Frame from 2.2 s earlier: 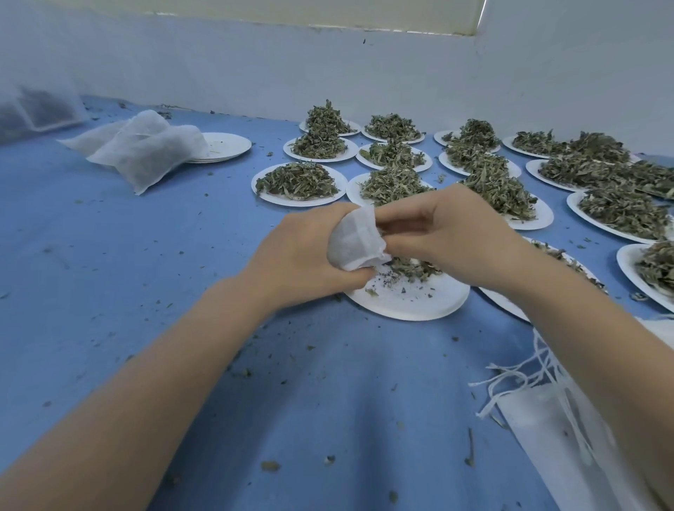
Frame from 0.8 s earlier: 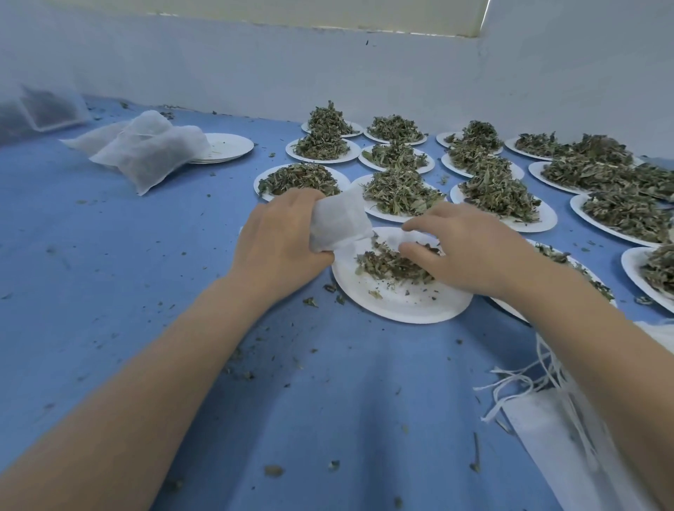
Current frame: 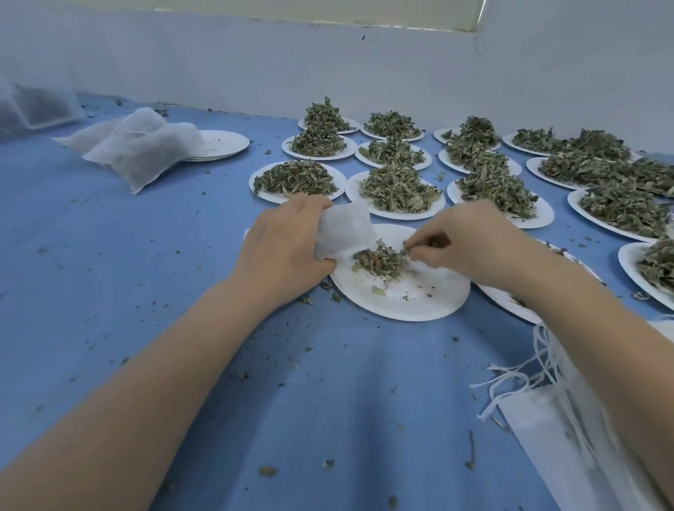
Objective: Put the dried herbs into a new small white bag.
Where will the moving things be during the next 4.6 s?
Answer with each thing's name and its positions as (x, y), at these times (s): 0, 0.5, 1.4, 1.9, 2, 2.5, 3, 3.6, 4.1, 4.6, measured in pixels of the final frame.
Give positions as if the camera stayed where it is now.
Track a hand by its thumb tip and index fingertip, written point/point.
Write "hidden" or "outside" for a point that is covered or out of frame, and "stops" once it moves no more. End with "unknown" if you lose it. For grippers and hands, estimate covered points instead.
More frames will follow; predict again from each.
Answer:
small white drawstring bag: (342, 230) (356, 226) (367, 244) (328, 213) (329, 218) (329, 222) (330, 222) (336, 235) (353, 241) (361, 245)
pile of dried herbs: (384, 260) (394, 272) (394, 272) (394, 272) (388, 259) (385, 261) (389, 266) (404, 219) hidden hidden
left hand: (329, 254)/(328, 206) (363, 256)/(366, 200) (392, 267)/(384, 220) (342, 234)/(331, 189) (342, 239)/(329, 194) (342, 242)/(327, 198) (341, 243)/(328, 200) (337, 257)/(336, 208) (361, 265)/(359, 215) (381, 263)/(380, 207)
right hand: (408, 247)/(399, 248) (382, 211)/(366, 186) (385, 249)/(378, 266) (409, 236)/(387, 223) (397, 245)/(378, 229) (353, 267)/(348, 242) (369, 281)/(370, 243) (399, 225)/(393, 228) (372, 234)/(355, 211) (368, 247)/(363, 265)

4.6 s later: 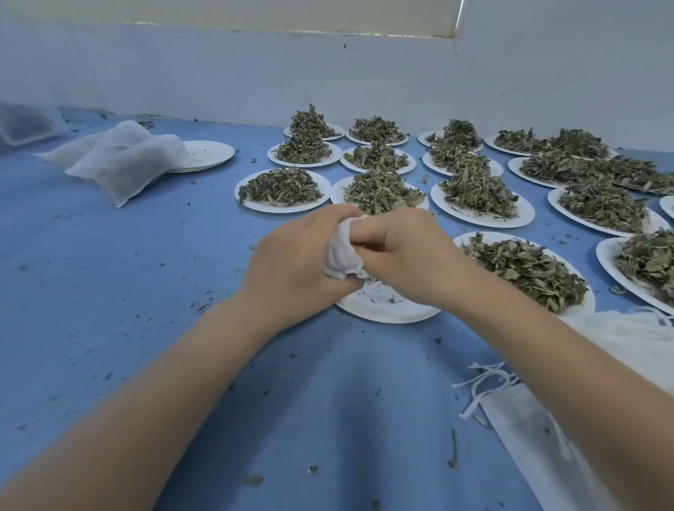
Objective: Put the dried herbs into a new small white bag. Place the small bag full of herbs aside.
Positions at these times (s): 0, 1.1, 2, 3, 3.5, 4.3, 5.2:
small white drawstring bag: (342, 251) (247, 179) (112, 129) (89, 151) stops
white paper plate: (384, 292) (327, 247) (184, 138) (191, 150) stops
white paper plate: (282, 191) (282, 191) (282, 191) (278, 188) (278, 184) (272, 253) (316, 299)
pile of dried herbs: (279, 186) (279, 186) (279, 186) (273, 186) (277, 179) (273, 244) (318, 295)
left hand: (364, 267)/(361, 212) (262, 208)/(241, 180) (124, 147)/(93, 140) (224, 179)/(216, 184) (236, 186)/(237, 189) (215, 244)/(198, 252) (477, 284)/(475, 267)
right hand: (350, 252)/(345, 270) (319, 319)/(351, 209) (163, 166)/(215, 140) (223, 202)/(260, 151) (273, 219)/(307, 157) (273, 316)/(314, 204) (460, 353)/(464, 268)

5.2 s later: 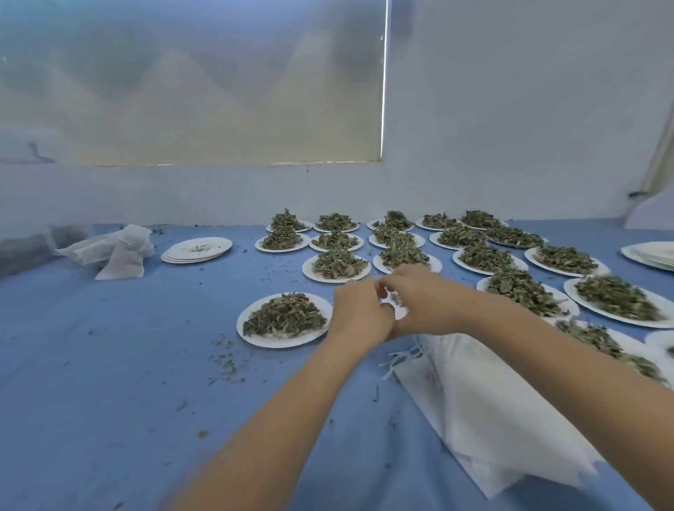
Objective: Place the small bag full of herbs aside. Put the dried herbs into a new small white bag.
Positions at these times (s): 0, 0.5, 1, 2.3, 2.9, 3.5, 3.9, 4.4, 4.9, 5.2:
small white drawstring bag: (500, 395) (503, 402) (440, 335) (327, 261) (317, 250) (322, 240) (272, 235) (235, 261) (241, 287) (244, 294)
left hand: (381, 301)/(382, 294) (474, 357)/(474, 326) (432, 275)/(435, 276) (309, 217)/(319, 226) (306, 215)/(317, 219) (308, 217)/(320, 206) (322, 268)/(324, 207) (255, 272)/(264, 241) (240, 295)/(247, 268) (245, 306)/(254, 274)
right hand: (372, 335)/(375, 294) (475, 363)/(479, 325) (429, 279)/(444, 281) (329, 224)/(342, 220) (322, 223)/(320, 234) (313, 228)/(331, 256) (321, 236)/(304, 237) (258, 224)/(242, 243) (271, 310)/(277, 289) (275, 311)/(273, 297)

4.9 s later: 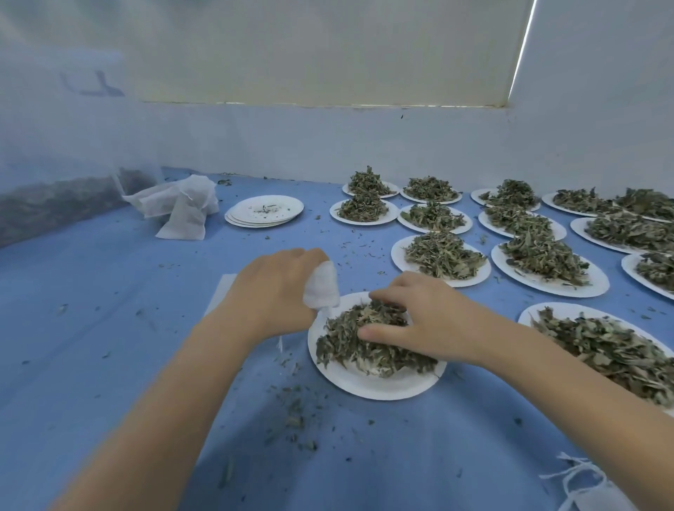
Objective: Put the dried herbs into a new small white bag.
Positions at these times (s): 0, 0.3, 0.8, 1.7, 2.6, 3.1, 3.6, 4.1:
small white drawstring bag: (316, 287) (321, 298) (323, 299) (342, 301) (337, 293) (350, 304) (358, 305) (357, 308)
pile of dried herbs: (369, 339) (371, 337) (371, 330) (372, 335) (375, 333) (382, 349) stops
left hand: (313, 294)/(325, 256) (319, 310)/(334, 267) (321, 314)/(330, 263) (350, 322)/(352, 271) (355, 304)/(343, 255) (355, 316)/(346, 281) (363, 314)/(353, 283) (362, 317)/(362, 258)
right hand: (357, 331)/(363, 290) (362, 330)/(357, 302) (372, 292)/(364, 281) (352, 299)/(363, 270) (364, 289)/(356, 275) (362, 303)/(329, 291) (367, 302)/(356, 281) (349, 304)/(334, 298)

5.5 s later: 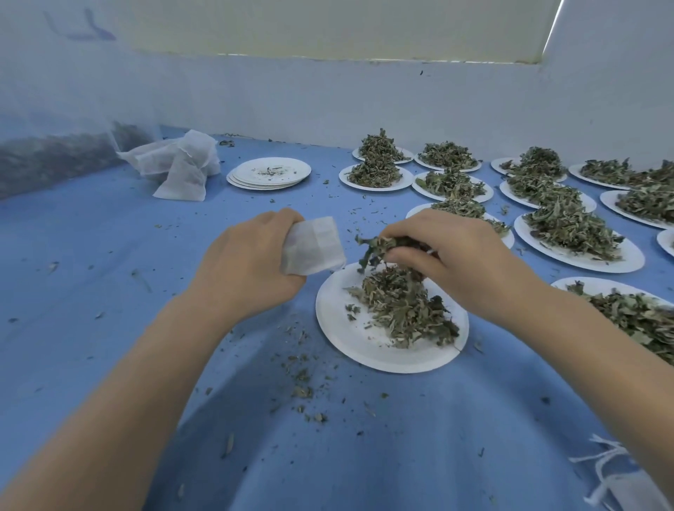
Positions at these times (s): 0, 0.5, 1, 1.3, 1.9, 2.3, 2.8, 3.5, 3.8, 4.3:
small white drawstring bag: (311, 248) (341, 267) (345, 261) (343, 257) (365, 266) (377, 277) (339, 261) (342, 271) (362, 276) (360, 269)
pile of dried herbs: (401, 296) (408, 304) (406, 307) (405, 307) (413, 324) (413, 324) (413, 324) (402, 288) (406, 294) (405, 296)
left hand: (296, 265)/(301, 227) (323, 283)/(336, 225) (343, 282)/(342, 223) (346, 281)/(341, 226) (369, 294)/(367, 231) (382, 302)/(383, 240) (332, 281)/(341, 226) (337, 286)/(350, 233) (350, 306)/(352, 252) (371, 291)/(366, 232)
right hand: (382, 254)/(375, 233) (366, 271)/(373, 239) (376, 265)/(374, 239) (374, 258)/(380, 238) (366, 274)/(357, 250) (363, 293)/(354, 293) (404, 352)/(392, 311) (394, 269)/(391, 257) (376, 273)/(364, 256) (380, 261)/(376, 239)

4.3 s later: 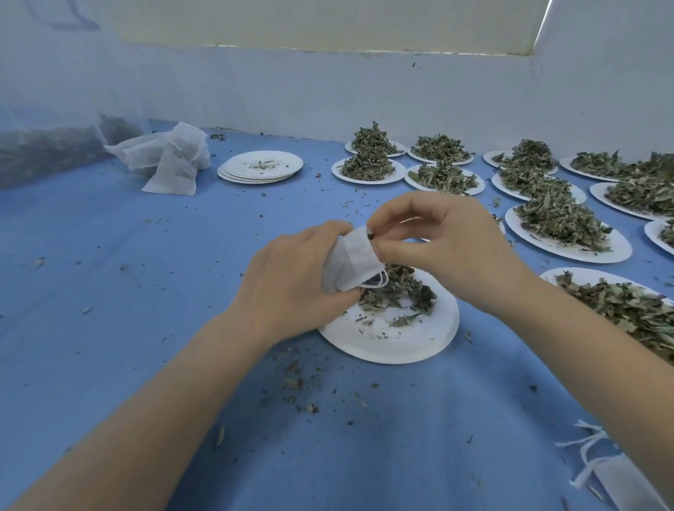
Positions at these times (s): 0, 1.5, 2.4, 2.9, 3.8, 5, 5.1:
small white drawstring bag: (351, 261) (331, 246) (326, 251) (336, 257) (370, 275) (309, 240) (314, 246)
pile of dried herbs: (398, 291) (398, 291) (371, 296) (381, 247) (371, 323) (390, 245) (396, 236)
left hand: (361, 283)/(356, 224) (348, 267)/(331, 205) (346, 276)/(330, 230) (342, 281)/(340, 218) (369, 284)/(367, 248) (300, 266)/(300, 224) (306, 270)/(306, 227)
right hand: (370, 252)/(366, 230) (406, 323)/(396, 262) (392, 300)/(388, 281) (389, 255)/(380, 241) (358, 282)/(374, 303) (387, 249)/(379, 239) (392, 237)/(385, 233)

